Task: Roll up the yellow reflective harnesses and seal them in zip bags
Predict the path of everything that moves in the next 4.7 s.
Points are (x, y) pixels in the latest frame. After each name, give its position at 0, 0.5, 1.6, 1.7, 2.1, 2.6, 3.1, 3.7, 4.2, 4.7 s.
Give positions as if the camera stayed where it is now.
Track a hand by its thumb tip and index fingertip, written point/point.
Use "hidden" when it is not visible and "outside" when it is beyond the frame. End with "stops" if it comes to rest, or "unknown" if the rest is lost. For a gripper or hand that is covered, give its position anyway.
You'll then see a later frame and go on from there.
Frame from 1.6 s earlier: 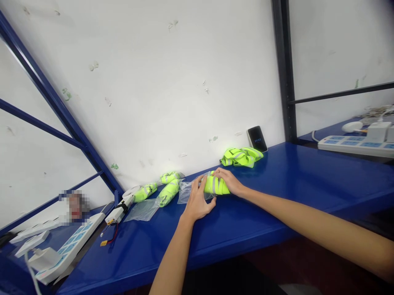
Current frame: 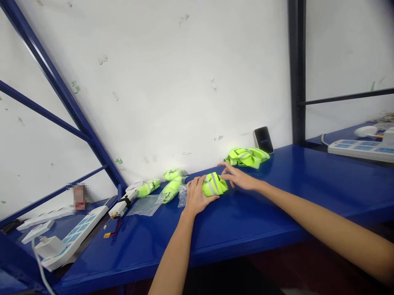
yellow reflective harness: (214, 185) (212, 188) (193, 202) (200, 208) (197, 206) (196, 207) (203, 202) (206, 203) stops
clear zip bag: (187, 194) (187, 193) (198, 201) (204, 206) (202, 203) (200, 202) (204, 199) (209, 200) stops
left hand: (220, 198)/(208, 177) (220, 202)/(209, 176) (231, 205)/(223, 176) (225, 191)/(221, 173) (207, 178)/(206, 191) (204, 177)/(200, 188) (208, 174)/(208, 178) (210, 177)/(212, 179) stops
right hand: (220, 178)/(217, 169) (217, 186)/(218, 181) (216, 200)/(216, 204) (214, 202)/(212, 203) (217, 182)/(210, 178) (212, 190)/(214, 192) (215, 187)/(214, 183) (213, 184)/(214, 187) stops

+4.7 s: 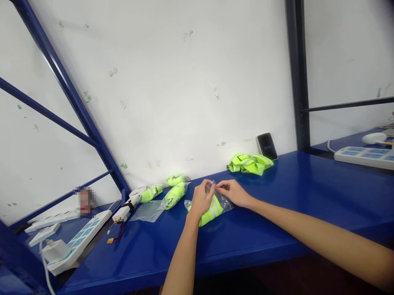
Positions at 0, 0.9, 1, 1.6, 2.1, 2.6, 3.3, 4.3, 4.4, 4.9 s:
yellow reflective harness: (210, 211) (206, 213) (206, 213) (206, 213) (200, 212) (203, 214) (197, 214) (205, 217) (205, 216) (201, 168)
clear zip bag: (212, 206) (207, 210) (207, 210) (207, 210) (202, 210) (205, 211) (198, 211) (206, 216) (206, 215) (203, 167)
left hand: (214, 185)/(214, 186) (211, 184)/(211, 190) (210, 184)/(210, 190) (209, 184)/(209, 189) (213, 187)/(213, 190) (216, 190)/(216, 192) (209, 187)/(209, 187) (212, 188)/(216, 192) (212, 187)/(216, 192) (153, 197)/(155, 199)
right hand: (216, 188)/(215, 191) (216, 191)/(216, 194) (216, 192)/(216, 194) (216, 192)/(216, 195) (216, 191)/(215, 193) (216, 192)/(216, 193) (216, 189)/(215, 192) (216, 189)/(217, 194) (216, 190)/(217, 195) (216, 156)/(213, 161)

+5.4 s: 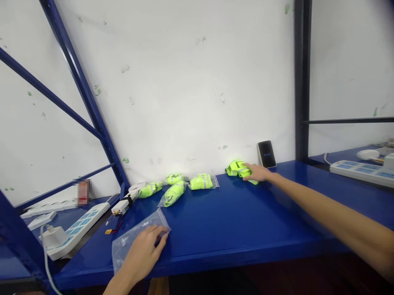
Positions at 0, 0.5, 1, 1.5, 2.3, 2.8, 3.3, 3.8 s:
yellow reflective harness: (241, 170) (232, 179) (230, 187) (226, 177) (236, 212) (216, 211) (221, 212) (232, 201)
clear zip bag: (139, 239) (184, 220) (180, 222) stops
left hand: (167, 235)/(170, 235) (197, 197)/(196, 196) (216, 193)/(214, 183) (210, 194)/(214, 193) (200, 180)/(205, 175) (202, 183)/(205, 183) unknown
right hand: (244, 179)/(243, 165) (230, 179)/(226, 177) (230, 161)/(227, 170) (230, 174)/(229, 178) (205, 170)/(204, 162) (215, 174)/(212, 164) (217, 185)/(212, 178) (232, 158)/(224, 162)

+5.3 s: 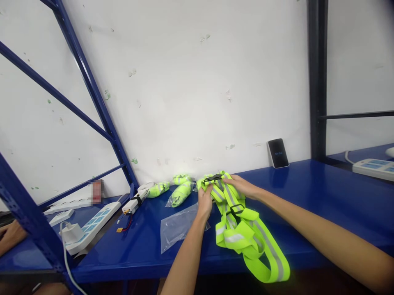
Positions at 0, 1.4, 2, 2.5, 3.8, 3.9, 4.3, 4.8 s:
yellow reflective harness: (240, 221) (252, 226) (246, 219) (238, 212) (229, 207) (226, 200) (228, 201) (231, 196)
right hand: (223, 181)/(219, 179) (230, 189)/(224, 166) (227, 188)/(218, 177) unknown

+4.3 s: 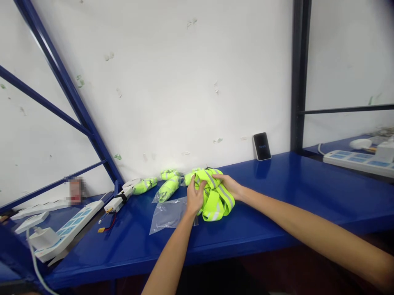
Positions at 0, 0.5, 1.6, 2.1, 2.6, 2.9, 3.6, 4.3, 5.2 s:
yellow reflective harness: (214, 193) (216, 189) (223, 186) (220, 191) (217, 185) (213, 184) (208, 183) (209, 185) (216, 176)
clear zip bag: (172, 215) (172, 215) (172, 215) (172, 215) (172, 215) (172, 215) (172, 215) (172, 215) (181, 216)
left hand: (206, 180)/(202, 174) (209, 179)/(201, 169) (214, 188)/(215, 182) (211, 181)/(211, 181) (219, 192)/(212, 170) (219, 201)/(209, 170) (212, 196)/(207, 181) (217, 201)/(209, 187) (195, 205)/(197, 190)
right hand: (212, 177)/(205, 178) (216, 175)/(213, 163) (232, 181)/(218, 176) (223, 204)/(219, 193) (216, 181)/(219, 180) (210, 176)/(209, 174) (203, 186)/(202, 174) (210, 198)/(201, 173) (217, 176)/(218, 168)

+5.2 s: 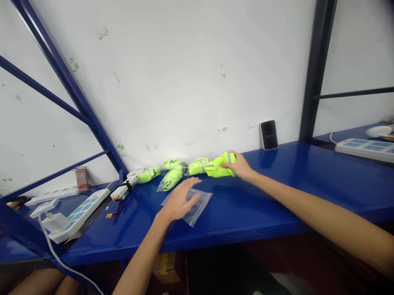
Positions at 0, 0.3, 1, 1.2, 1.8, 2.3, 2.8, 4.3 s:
yellow reflective harness: (221, 166) (219, 167) (220, 173) (217, 176) (220, 171) (219, 177) (218, 178) (190, 195)
clear zip bag: (188, 205) (188, 194) (190, 185) (189, 185) (189, 182) (189, 186) (188, 188) (191, 195)
left hand: (200, 195)/(202, 180) (210, 193)/(209, 180) (196, 170)/(200, 168) (193, 168)/(199, 167) (214, 185)/(213, 165) (221, 189)/(213, 165) (223, 189)/(212, 168) (235, 192)/(235, 168)
right hand: (222, 166)/(223, 157) (220, 165)/(221, 158) (220, 171)/(217, 165) (217, 173)/(213, 167) (220, 167)/(222, 159) (221, 163)/(223, 170) (216, 171)/(217, 169) (216, 173)/(210, 178)

